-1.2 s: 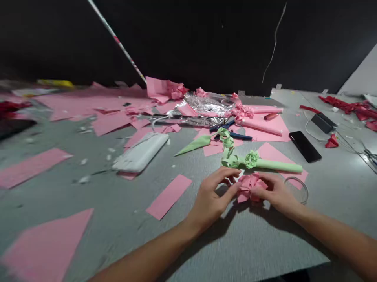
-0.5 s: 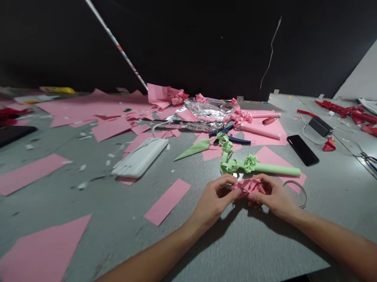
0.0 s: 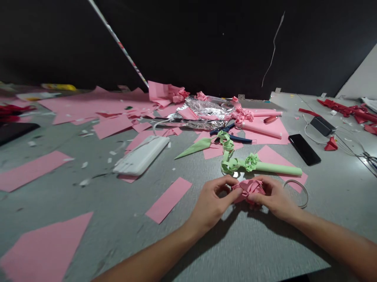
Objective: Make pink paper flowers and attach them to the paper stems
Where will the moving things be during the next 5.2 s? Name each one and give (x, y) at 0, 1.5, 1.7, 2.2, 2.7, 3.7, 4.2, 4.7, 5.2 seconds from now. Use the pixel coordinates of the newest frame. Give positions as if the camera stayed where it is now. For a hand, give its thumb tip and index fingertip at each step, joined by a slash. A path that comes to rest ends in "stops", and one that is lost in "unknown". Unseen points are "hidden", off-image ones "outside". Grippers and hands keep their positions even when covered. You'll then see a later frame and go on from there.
pink paper flower: (249, 190) (249, 198) (247, 201) (247, 198) (248, 203) (249, 204) (251, 199) (251, 188) (250, 190)
left hand: (243, 189)/(241, 191) (247, 193)/(246, 199) (247, 191)/(241, 206) (245, 184)/(235, 203) (243, 192)/(245, 196) (244, 195)/(246, 201) (240, 192)/(250, 191) (246, 186)/(242, 189) (243, 188)/(238, 190)
right hand: (245, 198)/(246, 188) (243, 206)/(245, 197) (242, 212)/(244, 201) (246, 201)/(249, 197) (241, 212)/(246, 205) (240, 214)/(247, 206) (243, 208)/(246, 198) (247, 195)/(249, 187) (245, 198)/(248, 189)

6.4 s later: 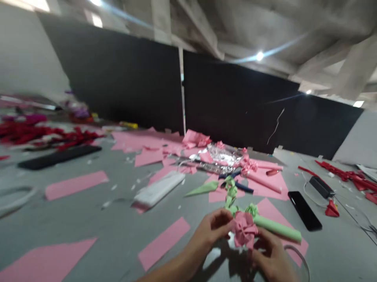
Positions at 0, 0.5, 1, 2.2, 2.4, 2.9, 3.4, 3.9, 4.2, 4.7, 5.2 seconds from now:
pink paper flower: (244, 230) (240, 233) (239, 227) (238, 247) (238, 244) (239, 243) (238, 243) (239, 244) stops
pink paper stem with short chain: (265, 164) (265, 164) (265, 164) (259, 163) (259, 163) (274, 136) (277, 123) (272, 125) (281, 149) (284, 170) (284, 170)
pink paper stem with long chain: (260, 181) (260, 181) (260, 181) (260, 181) (260, 181) (260, 181) (260, 181) (260, 181) (260, 181) (250, 185) (269, 141)
left hand: (239, 221)/(231, 224) (235, 227)/(227, 226) (236, 225)/(232, 225) (234, 238)/(233, 242) (234, 237)/(231, 241) (234, 236)/(233, 241) stops
right hand: (245, 248)/(242, 229) (248, 239)/(244, 230) (251, 239)/(248, 225) (260, 168)/(261, 164) (260, 164)/(262, 160) (275, 138)/(276, 136) (281, 125)/(281, 122) (273, 126)/(275, 125) (280, 149)/(283, 146) (249, 195)/(250, 185) (278, 149)/(275, 147)

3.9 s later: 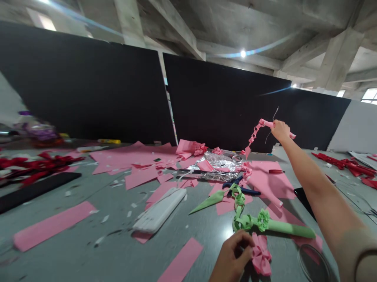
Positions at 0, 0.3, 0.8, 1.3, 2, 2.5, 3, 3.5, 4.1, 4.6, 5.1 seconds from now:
pink paper stem with short chain: (271, 125) (281, 147) (287, 168) stops
pink paper stem with long chain: (263, 190) (263, 190) (260, 191) (274, 143) (279, 127) (276, 122) (311, 188) outside outside outside outside
left hand: (253, 249)/(253, 251) (253, 249)/(254, 252) (254, 249)/(254, 252) (253, 248)/(254, 249) (256, 249)/(259, 247) (238, 211)/(237, 207) (213, 218)/(214, 219) outside outside outside outside
right hand: (272, 127)/(274, 125) (281, 148)/(283, 145) (258, 200)/(258, 189) (281, 149)/(278, 148) (287, 134)/(281, 131) (286, 133)/(277, 127) (330, 209)/(310, 186) outside outside outside outside

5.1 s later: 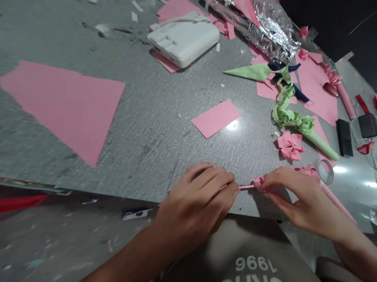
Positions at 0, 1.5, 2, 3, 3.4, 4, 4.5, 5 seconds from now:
pink paper stem with long chain: (332, 197) (331, 193) (339, 205) (338, 202) (350, 207) (355, 208) (321, 197) outside
left hand: (233, 187)/(237, 191) (245, 186)/(250, 188) (246, 181)/(252, 186) (249, 185)/(262, 179) (261, 176)/(266, 183) (276, 191)/(293, 182) (298, 175)/(299, 177) outside
right hand: (266, 193)/(261, 193) (274, 184)/(260, 199) (272, 179)/(258, 188) (270, 178)/(257, 185) (278, 184)/(276, 169) (286, 191)/(282, 181) (311, 200)/(308, 190) outside

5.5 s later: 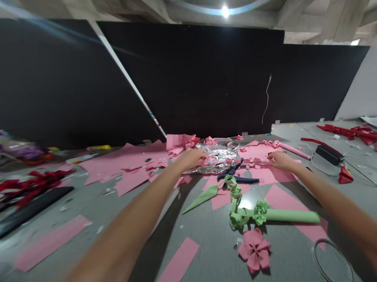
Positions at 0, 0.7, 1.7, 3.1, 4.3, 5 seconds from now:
pink paper stem with long chain: (272, 161) (272, 160) (279, 162) (273, 169) (278, 186) (275, 183)
pink paper leaf pendant: hidden hidden hidden (232, 254) (213, 277) outside
small curled pink paper strip: hidden hidden hidden hidden (246, 252) (259, 261)
left hand: (209, 159)/(208, 155) (216, 155)/(215, 151) (219, 217)/(223, 221) (215, 272)/(216, 275) (237, 255)/(239, 257) (256, 278)/(258, 254)
right hand: (271, 163)/(269, 160) (269, 158)/(266, 155) (242, 213)/(235, 214) (251, 195)/(249, 195) (256, 260)/(248, 227) outside/(267, 255)

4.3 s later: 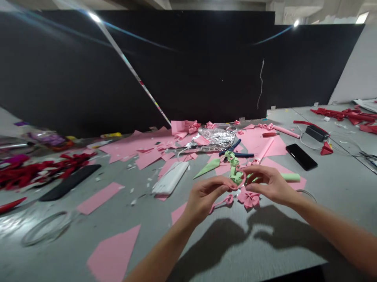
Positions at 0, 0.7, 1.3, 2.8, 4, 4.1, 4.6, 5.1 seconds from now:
thin roll of tape: (305, 199) (305, 199) (305, 199) (282, 234) (274, 230) (273, 230) (273, 232) (288, 237)
pink paper leaf pendant: (217, 206) (206, 209) stops
small curled pink paper strip: (237, 185) (247, 194) (248, 231) (256, 212) stops
left hand: (231, 184)/(232, 189) (245, 205)/(247, 194) (245, 234)/(254, 232) (269, 249)/(274, 253) (260, 250)/(268, 241) (258, 247)/(266, 244) (265, 261)/(264, 264) (241, 243)/(243, 239)
right hand: (244, 189)/(239, 173) (251, 200)/(252, 188) (283, 208)/(280, 204) (282, 259)/(277, 264) (274, 254)/(272, 256) (273, 253)/(271, 255) (272, 253)/(271, 265) (282, 261)/(270, 250)

